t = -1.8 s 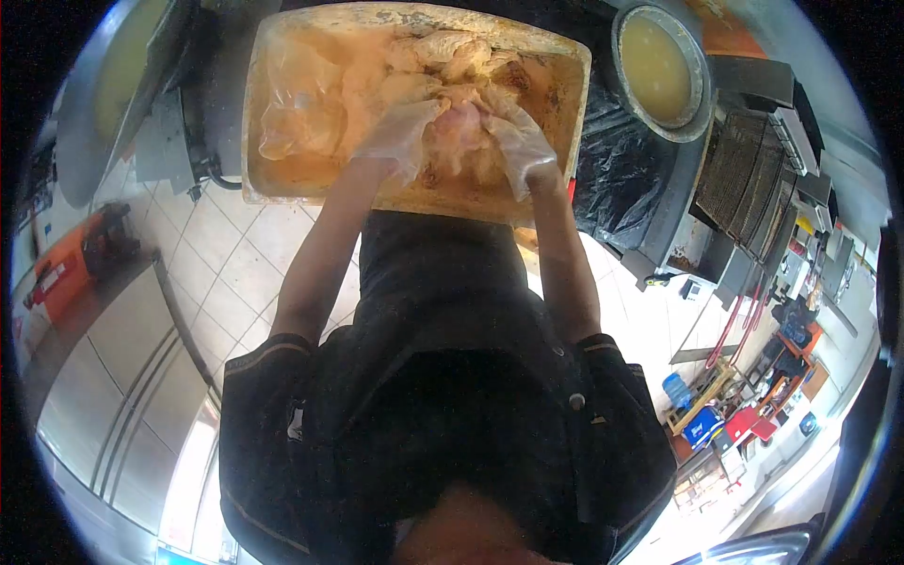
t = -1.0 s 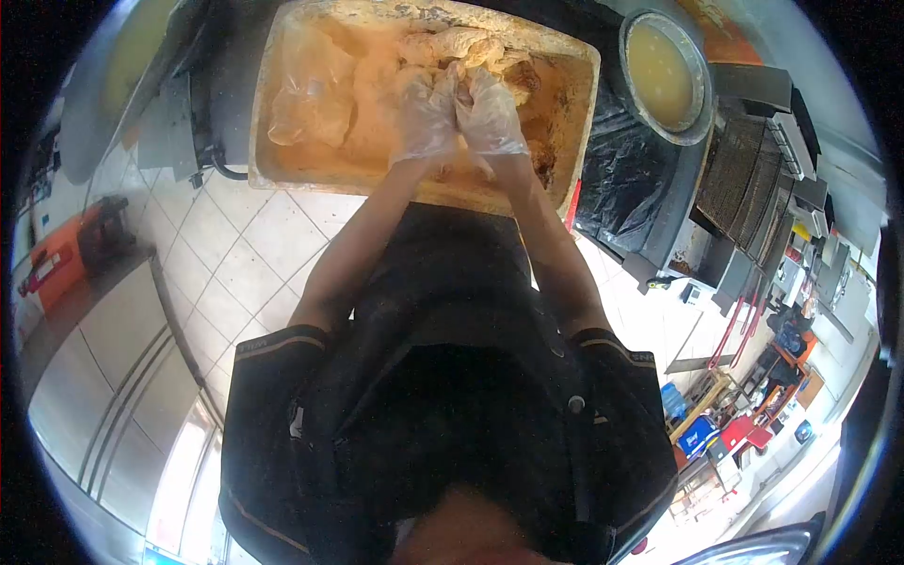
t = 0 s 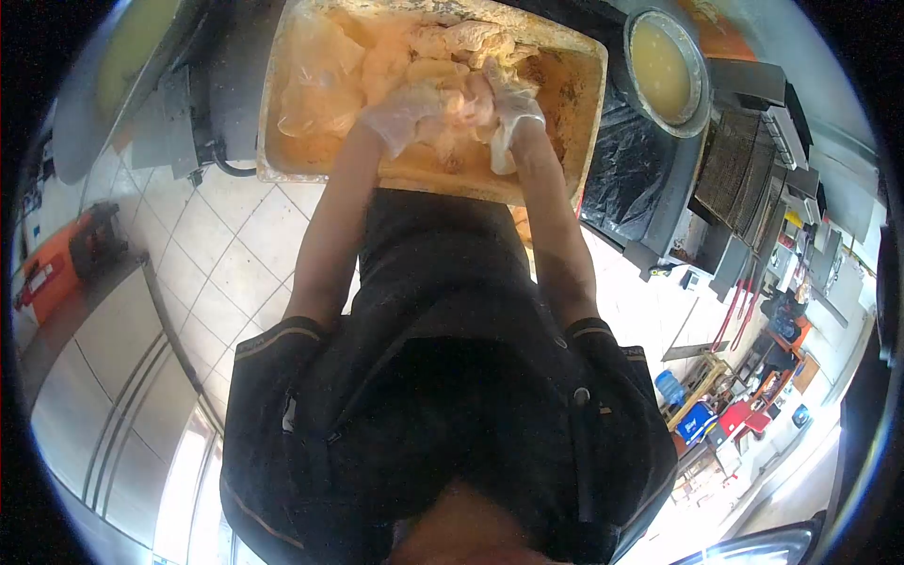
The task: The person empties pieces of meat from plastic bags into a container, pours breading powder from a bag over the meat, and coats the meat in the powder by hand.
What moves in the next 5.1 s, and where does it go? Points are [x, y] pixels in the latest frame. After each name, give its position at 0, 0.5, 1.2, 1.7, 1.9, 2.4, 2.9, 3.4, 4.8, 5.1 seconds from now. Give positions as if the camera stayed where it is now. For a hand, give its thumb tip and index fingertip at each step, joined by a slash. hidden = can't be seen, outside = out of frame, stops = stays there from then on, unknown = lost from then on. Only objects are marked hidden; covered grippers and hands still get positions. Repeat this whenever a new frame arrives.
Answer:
raw pink chicken piece: [463, 106] [450, 104] [441, 110] [403, 110] stops
bunch of breaded chicken pieces: [477, 47] [477, 47] [477, 47] [486, 90] [482, 98] [527, 121] [523, 111] [512, 85] [510, 89] [500, 89]
left hand: [445, 110]/[454, 86] [446, 85]/[447, 79] [438, 116]/[428, 101] [414, 152]/[392, 138] [445, 173]/[442, 151] [487, 144]/[492, 126] [501, 106]/[507, 78] [493, 94]/[480, 87] [481, 105]/[494, 95] [480, 106]/[484, 98]
right hand: [485, 69]/[478, 66] [469, 87]/[450, 69] [497, 124]/[507, 99] [496, 138]/[504, 136] [487, 134]/[498, 136] [572, 116]/[562, 104] [548, 123]/[537, 101] [511, 96]/[534, 71] [518, 97]/[518, 96] [517, 95]/[511, 94]

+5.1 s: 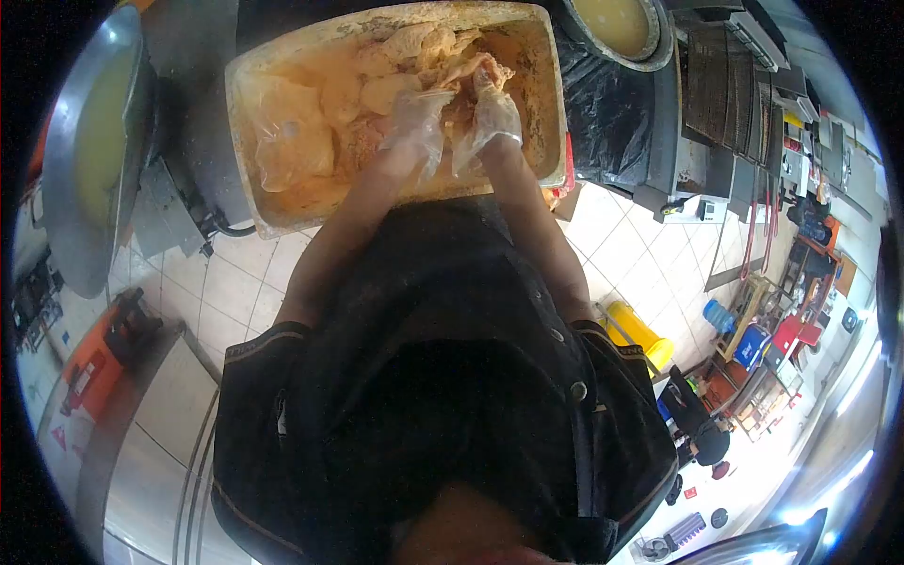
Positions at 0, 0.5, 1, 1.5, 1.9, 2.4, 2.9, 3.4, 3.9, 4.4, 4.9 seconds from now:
bunch of breaded chicken pieces: [458, 79] [459, 96] [435, 87] [435, 87] [431, 95] [440, 107] [446, 95] [452, 107] [449, 95] [445, 100] [428, 97]
left hand: [441, 104]/[443, 95] [411, 106]/[402, 91] [354, 154]/[344, 134] [340, 151]/[339, 135] [362, 152]/[368, 134] [370, 117]/[350, 97] [404, 99]/[400, 100] [414, 129]/[406, 98] [455, 111]/[453, 79] [389, 87]/[375, 70] [423, 52]/[411, 39]
right hand: [473, 82]/[468, 82] [506, 77]/[519, 77] [411, 168]/[415, 144] [406, 155]/[407, 139] [365, 148]/[365, 135] [465, 113]/[478, 110] [447, 156]/[465, 145] [487, 127]/[482, 109] [458, 124]/[456, 82] [492, 86]/[508, 61] [458, 67]/[451, 43]

